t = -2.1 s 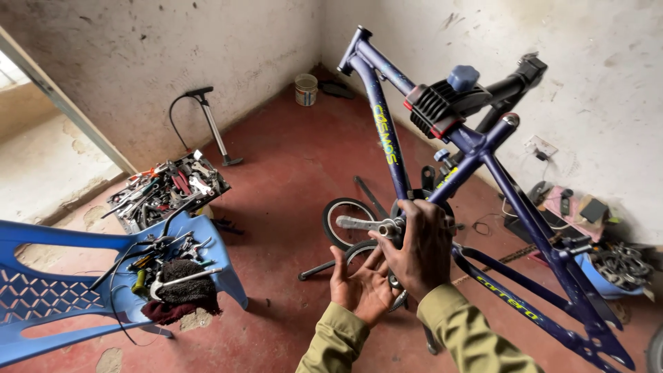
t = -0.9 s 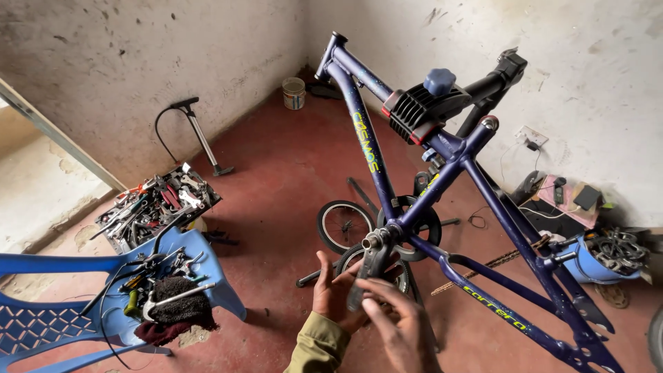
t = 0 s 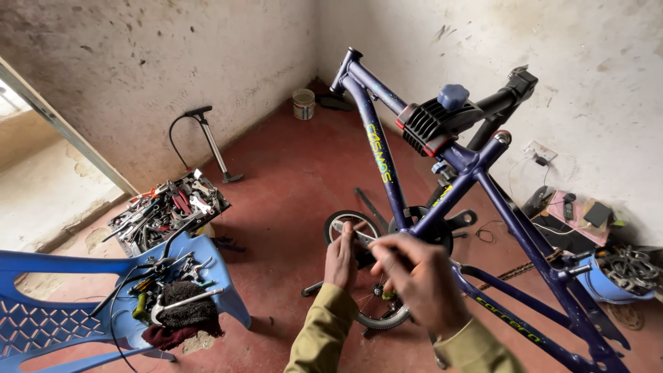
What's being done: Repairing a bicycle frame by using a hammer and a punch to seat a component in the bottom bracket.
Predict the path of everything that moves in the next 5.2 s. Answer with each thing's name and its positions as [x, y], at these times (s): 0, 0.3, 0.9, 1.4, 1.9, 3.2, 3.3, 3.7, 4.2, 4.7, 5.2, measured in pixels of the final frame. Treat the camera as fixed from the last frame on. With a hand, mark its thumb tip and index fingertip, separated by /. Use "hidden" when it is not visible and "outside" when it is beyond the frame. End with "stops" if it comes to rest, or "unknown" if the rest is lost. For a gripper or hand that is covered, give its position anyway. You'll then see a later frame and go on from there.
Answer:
silver crank puller with flat handle: [357, 235] [365, 212] [368, 215] [414, 233] [397, 275] [363, 256] [361, 248] [378, 216] [441, 250] [404, 267] [396, 286]
black crank arm: [365, 257] [381, 238] [393, 270] [392, 275] [389, 276] [407, 267] [411, 269] [416, 270] [420, 279] stops
left hand: [349, 224]/[369, 226] [401, 255]/[361, 192] [402, 255]/[378, 211] [370, 248]/[398, 252] [381, 249]/[402, 257] [368, 262]/[361, 261] [359, 250]/[347, 243] [368, 195]/[370, 208] [444, 245]/[426, 252] [414, 290]/[398, 245] [372, 248]/[390, 240]
right hand: [375, 248]/[368, 250] [413, 210]/[397, 201] [363, 216]/[369, 206] [425, 213]/[421, 221] [397, 304]/[406, 287] [395, 275]/[396, 272] [398, 275]/[398, 269] [408, 278]/[398, 256] [405, 282]/[401, 278] [415, 299]/[401, 290] [416, 294]/[406, 307]

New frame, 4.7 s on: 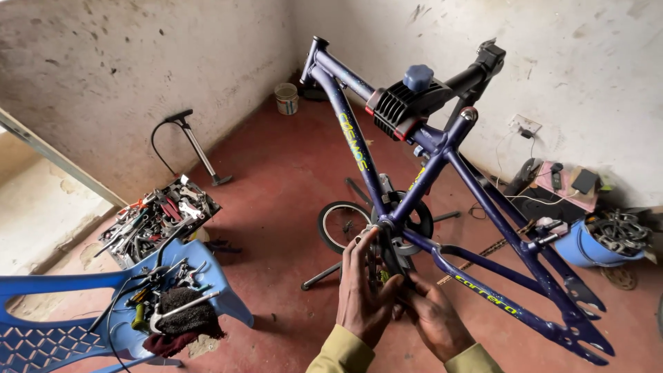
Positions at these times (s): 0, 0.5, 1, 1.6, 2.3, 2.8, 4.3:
silver crank puller with flat handle: [381, 254] [377, 273] [361, 245] [351, 219] [369, 239] [369, 247] [369, 190]
left hand: [394, 276]/[374, 233] [350, 238]/[369, 228] [359, 239]/[365, 232] [344, 212]/[347, 207] [410, 298]/[431, 284] [386, 251]/[358, 246] [377, 236]/[386, 248]
right hand: [398, 285]/[385, 276] [397, 280]/[388, 293] [398, 280]/[385, 269] [400, 274]/[394, 277] [406, 280]/[403, 290] [398, 295]/[397, 267] [414, 270]/[405, 287]

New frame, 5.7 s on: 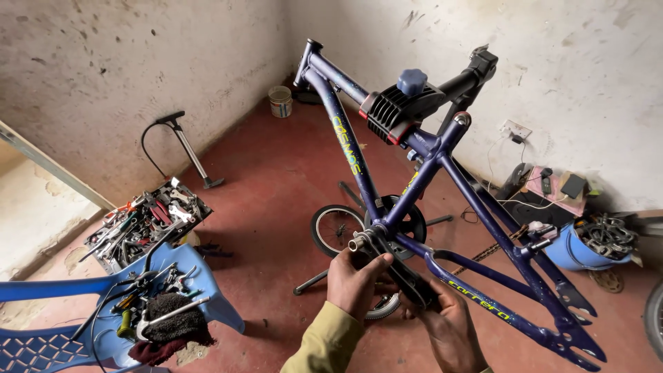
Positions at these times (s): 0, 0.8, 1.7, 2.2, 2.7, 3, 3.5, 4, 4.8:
silver crank puller with flat handle: [379, 259] [391, 266] [391, 266] [394, 262] [386, 215] [383, 187] [360, 202] [361, 213] [362, 208]
black crank arm: [406, 278] [401, 266] [402, 256] [404, 252] [389, 231] [371, 215] [375, 212] [372, 219] [361, 219]
left hand: [391, 255]/[377, 253] [366, 246]/[359, 230] [355, 243]/[394, 253] [372, 248]/[389, 244] [362, 228]/[344, 226] [393, 175]/[396, 171] [367, 167]/[376, 171] [367, 179]/[372, 177] [366, 173]/[362, 177]
right hand: [401, 295]/[395, 271] [420, 284]/[411, 278] [428, 264]/[406, 267] [425, 268]/[403, 274] [407, 203]/[397, 207] [384, 183]/[388, 173] [369, 168]/[372, 179] [355, 167]/[367, 175] [367, 171]/[369, 180]

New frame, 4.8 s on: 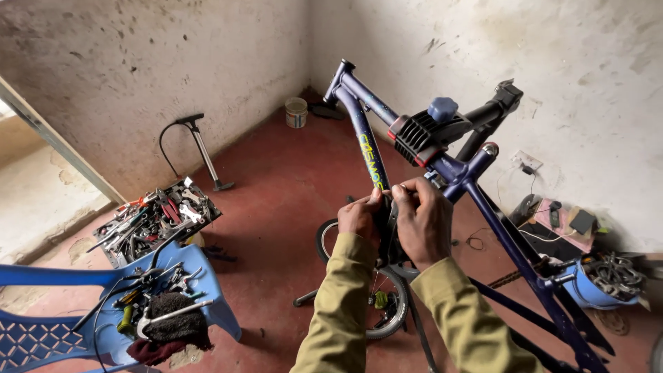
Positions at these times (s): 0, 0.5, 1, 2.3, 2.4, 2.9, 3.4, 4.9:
silver crank puller with flat handle: [385, 223] [412, 202] [399, 243] [387, 250] [396, 257] [404, 262] [401, 235] [388, 264]
black crank arm: [384, 233] [391, 235] [396, 233] [383, 237] [385, 238] [391, 244] [383, 221] [402, 291]
left hand: [391, 189]/[386, 192] [410, 195]/[410, 201] [411, 193]/[407, 193] [407, 194]/[405, 185] [405, 188]/[401, 183] [415, 189]/[407, 181] [399, 173]/[392, 189] [400, 273]/[394, 267]
right hand: [397, 187]/[397, 196] [410, 232]/[408, 225] [407, 238]/[427, 233] [404, 242]/[414, 239] [406, 237]/[415, 238] [420, 231]/[418, 239] [416, 227]/[416, 198] unknown

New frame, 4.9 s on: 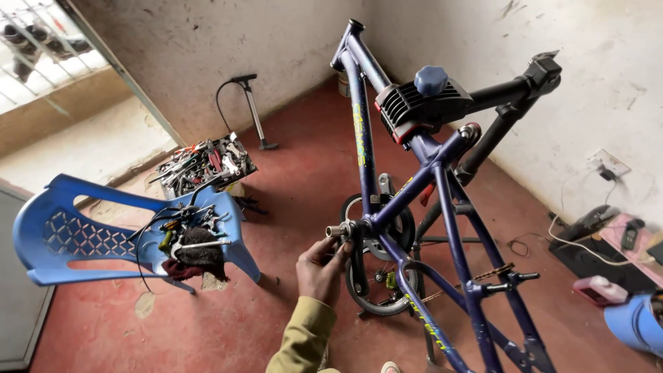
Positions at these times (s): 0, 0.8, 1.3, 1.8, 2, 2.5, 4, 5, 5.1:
silver crank puller with flat handle: [340, 234] [339, 235] [337, 234] [332, 233] [333, 232] [333, 240] [344, 265] [345, 238] [329, 272]
black crank arm: [358, 264] [358, 264] [358, 264] [350, 265] [347, 266] [344, 267] [353, 267] [357, 276] [351, 269]
left hand: [349, 244]/[346, 238] [348, 243]/[335, 228] [339, 247]/[336, 233] [339, 232]/[331, 236] [337, 233]/[333, 237] [334, 226]/[341, 225] [337, 230]/[335, 221] [354, 227]/[349, 215] [343, 231]/[335, 227]

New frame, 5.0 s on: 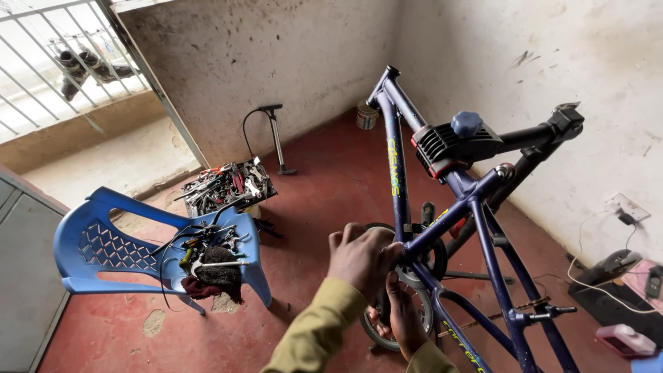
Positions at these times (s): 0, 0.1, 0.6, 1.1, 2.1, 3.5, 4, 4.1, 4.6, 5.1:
silver crank puller with flat handle: [390, 259] [371, 292] [407, 229] [413, 226] [381, 254] [380, 289] [377, 256] [375, 257] [363, 236] [374, 247]
left hand: [400, 248]/[393, 237] [387, 253]/[376, 249] [395, 265]/[376, 222] [400, 258]/[397, 238] [374, 242]/[368, 259] [353, 263]/[349, 281] [388, 259]/[369, 259] [388, 264]/[370, 255] [395, 263]/[366, 219] [390, 264]/[357, 221]
right hand: [394, 295]/[383, 295] [396, 270]/[374, 305] [380, 287]/[368, 289] [392, 274]/[372, 315] [393, 272]/[374, 305] [388, 281]/[368, 300] [396, 275]/[375, 308] [395, 276]/[376, 312] [398, 276]/[383, 318] [400, 275]/[381, 315]

